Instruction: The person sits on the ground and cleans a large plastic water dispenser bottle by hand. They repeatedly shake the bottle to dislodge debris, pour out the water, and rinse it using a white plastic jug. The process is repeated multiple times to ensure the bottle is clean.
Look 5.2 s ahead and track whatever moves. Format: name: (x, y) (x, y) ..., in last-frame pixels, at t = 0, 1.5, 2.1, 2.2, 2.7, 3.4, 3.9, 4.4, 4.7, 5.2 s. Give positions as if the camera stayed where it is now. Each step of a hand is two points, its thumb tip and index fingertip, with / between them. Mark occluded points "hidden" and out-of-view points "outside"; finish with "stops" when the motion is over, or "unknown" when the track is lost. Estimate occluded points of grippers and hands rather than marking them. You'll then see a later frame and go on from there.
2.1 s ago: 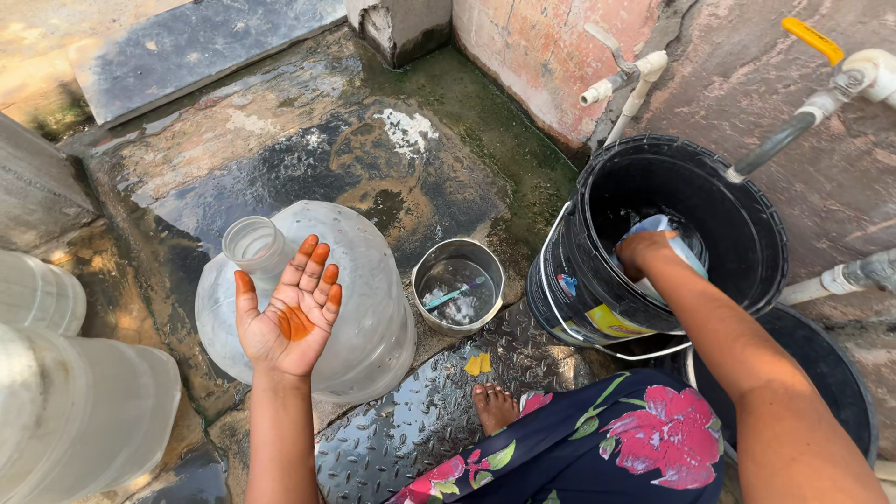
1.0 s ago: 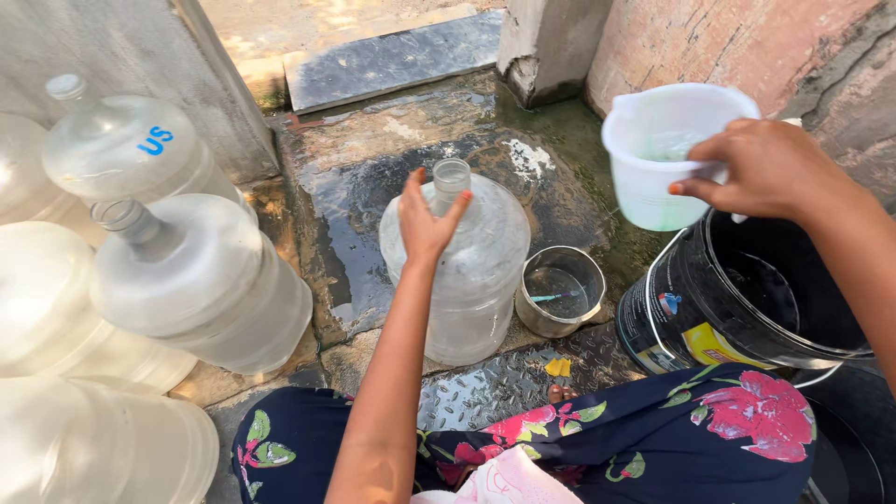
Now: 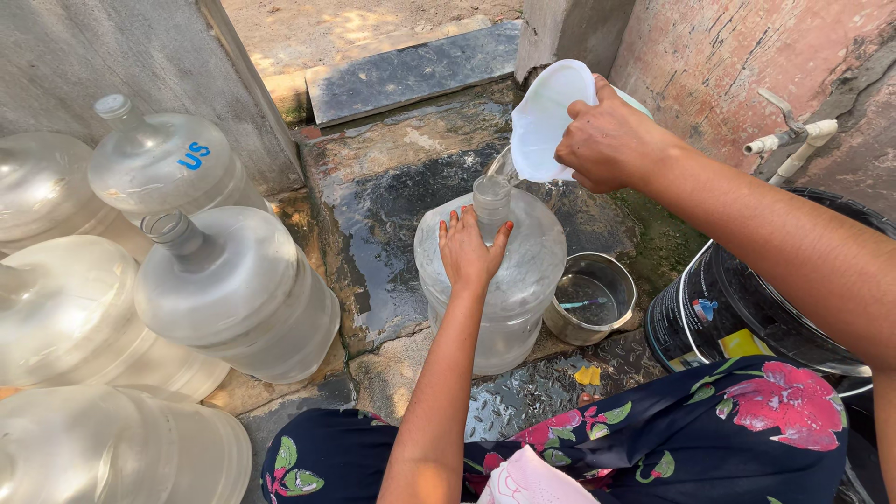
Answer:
large clear plastic water bottle: (491, 273) (489, 270) (494, 271) (492, 273) (493, 270) (497, 258) (527, 249) (507, 233) (475, 251) (496, 204)
white plastic jug: (567, 123) (566, 145) (553, 123) (546, 116) (792, 175) (792, 290) stops
left hand: (511, 226)/(469, 208) (439, 247)/(413, 237) (514, 252)/(463, 220) (513, 253)/(462, 222) (427, 265)/(415, 266) (420, 298)/(421, 302) (412, 327)/(432, 328) (411, 331)/(427, 314) (383, 344)/(395, 317) (316, 277)/(324, 260)
right hand: (584, 173)/(585, 163) (571, 186)/(579, 189) (540, 182)/(546, 177) (536, 184)/(542, 177) (762, 207)/(793, 218) (461, 201)/(502, 166) (545, 150)/(574, 127) (485, 150)/(522, 93) (534, 219)/(560, 154) (722, 163)/(708, 144)

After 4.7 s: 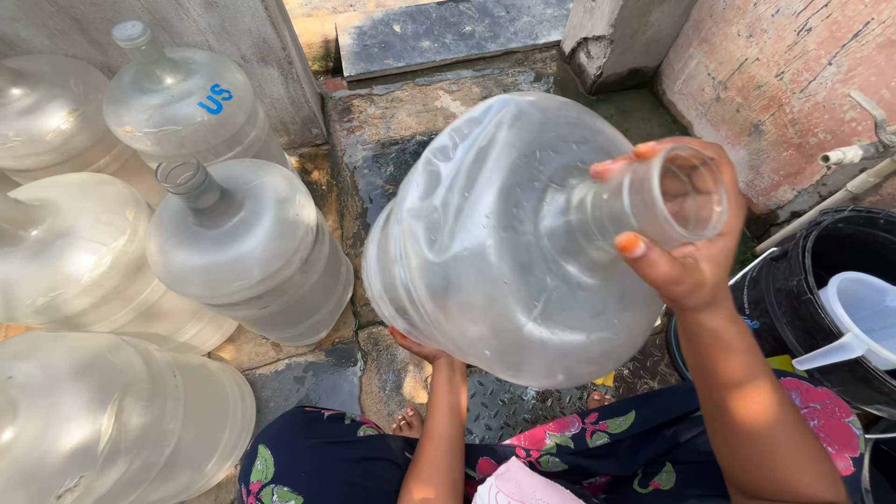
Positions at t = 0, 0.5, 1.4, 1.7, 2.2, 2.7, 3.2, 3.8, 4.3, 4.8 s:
large clear plastic water bottle: (511, 241) (548, 194) (546, 180) (494, 267) (538, 177) (512, 271) (513, 224) (498, 252) (479, 277) (470, 282)
left hand: (401, 326)/(415, 298) (343, 252)/(351, 234) (319, 225)/(347, 177) (381, 213)/(353, 224) (308, 235)/(329, 184) (383, 228)/(365, 232) (337, 214)/(352, 204) (374, 225)/(350, 236) (367, 232)/(339, 250) (362, 238)/(333, 255)
right hand: (617, 223)/(655, 149) (827, 177)/(807, 152) (744, 218)/(716, 209) (660, 261)/(641, 289) (758, 206)/(724, 197) (698, 238)/(679, 256) (723, 219)/(703, 220) (704, 220)/(673, 216) (660, 246)/(654, 247) (642, 251)/(640, 258)

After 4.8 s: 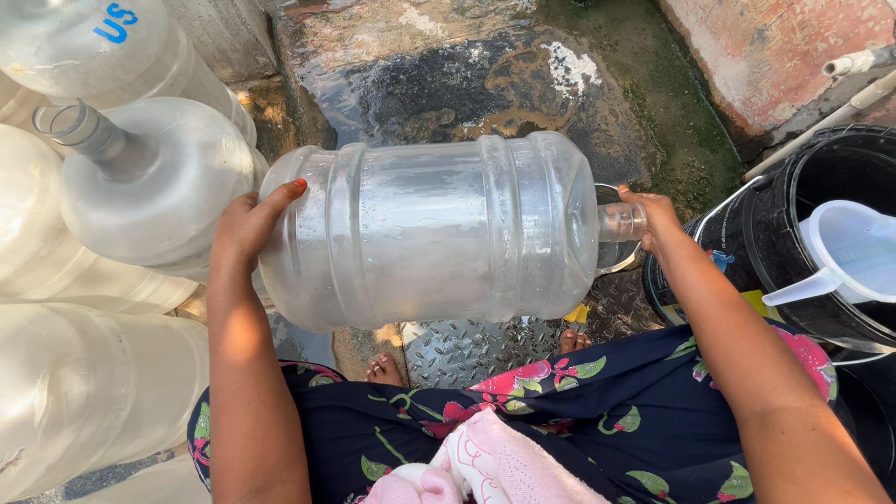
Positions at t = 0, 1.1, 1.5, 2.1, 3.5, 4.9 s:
large clear plastic water bottle: (431, 232) (426, 242) (434, 249) (468, 107) (436, 76) (475, 227)
left hand: (295, 190)/(271, 210) (303, 191)/(274, 215) (313, 192)/(282, 214) (224, 194)/(195, 120) (25, 207)/(116, 135) (325, 185)/(305, 192)
right hand: (624, 191)/(622, 199) (611, 207)/(607, 220) (615, 196)/(592, 239) (715, 131)/(685, 123) (740, 126)/(713, 109) (680, 170)/(659, 199)

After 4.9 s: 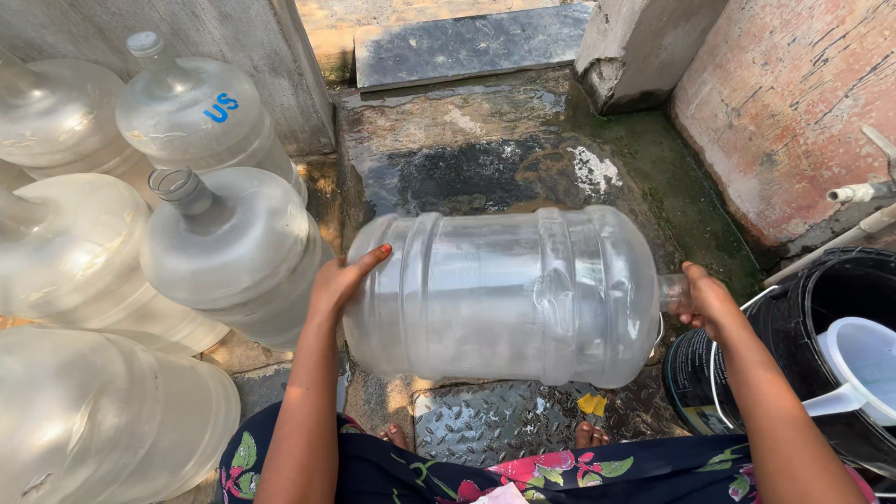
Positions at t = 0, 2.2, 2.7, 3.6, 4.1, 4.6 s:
large clear plastic water bottle: (504, 297) hidden hidden (702, 185) (680, 112) (712, 142)

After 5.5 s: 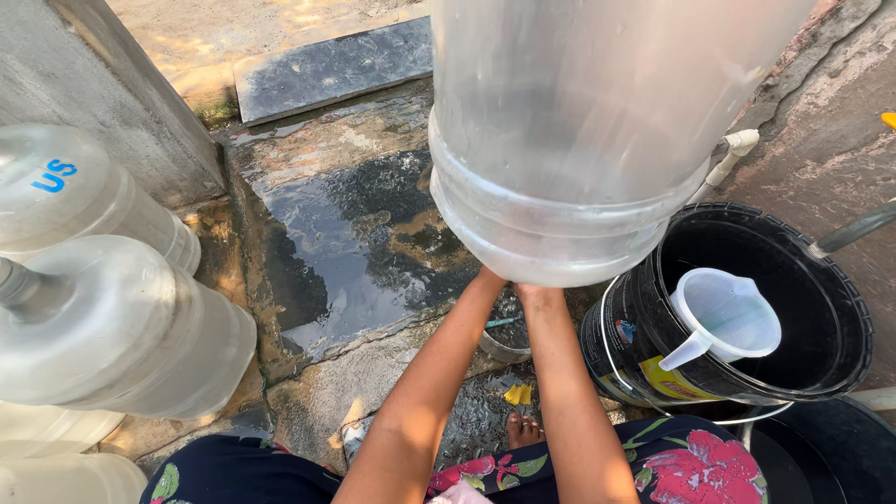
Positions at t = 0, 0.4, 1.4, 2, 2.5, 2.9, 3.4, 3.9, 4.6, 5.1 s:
large clear plastic water bottle: (581, 119) (599, 136) (582, 99) (593, 98) (606, 119) (616, 106) (600, 103) (561, 111) (333, 218) (402, 286)
white plastic jug: (725, 315) (725, 315) (725, 315) (725, 315) (725, 315) (725, 315) (725, 315) (725, 315) (770, 300) (717, 301)
left hand: (547, 236)/(520, 205) (551, 235)/(526, 206) (562, 232)/(539, 208) (561, 230)/(541, 207) (556, 246)/(539, 227) (576, 235)/(558, 215) (566, 225)/(548, 209) (558, 219)/(539, 199) (342, 136)/(390, 109) (364, 234)/(409, 211)

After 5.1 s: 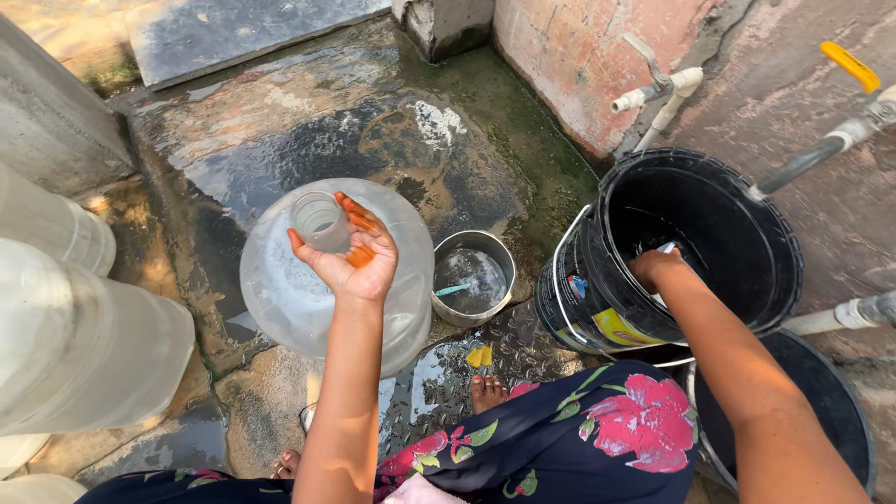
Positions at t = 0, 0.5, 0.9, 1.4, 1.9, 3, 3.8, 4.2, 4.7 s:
large clear plastic water bottle: (336, 280) (319, 301) (319, 301) (338, 299) (357, 279) (321, 287) (339, 269) (340, 275) (346, 274)
white plastic jug: (666, 263) (675, 233) (620, 195) (331, 253) (372, 223) (304, 326) (286, 136) (280, 115) (340, 134)
left hand: (285, 226)/(335, 196) (254, 219)/(356, 202) (237, 174)/(321, 159) (317, 174)/(320, 154) (334, 244)/(267, 221) (276, 294)/(234, 273) (269, 162)/(312, 150) (268, 177)/(311, 168) (293, 213)/(282, 200)
right hand: (631, 284)/(632, 274) (662, 256)/(679, 244) (644, 219)/(655, 198) (356, 242)/(364, 198) (401, 237)/(408, 206) (348, 322)/(349, 288) (356, 188)/(366, 167) (319, 167)/(339, 167) (360, 186)/(368, 177)

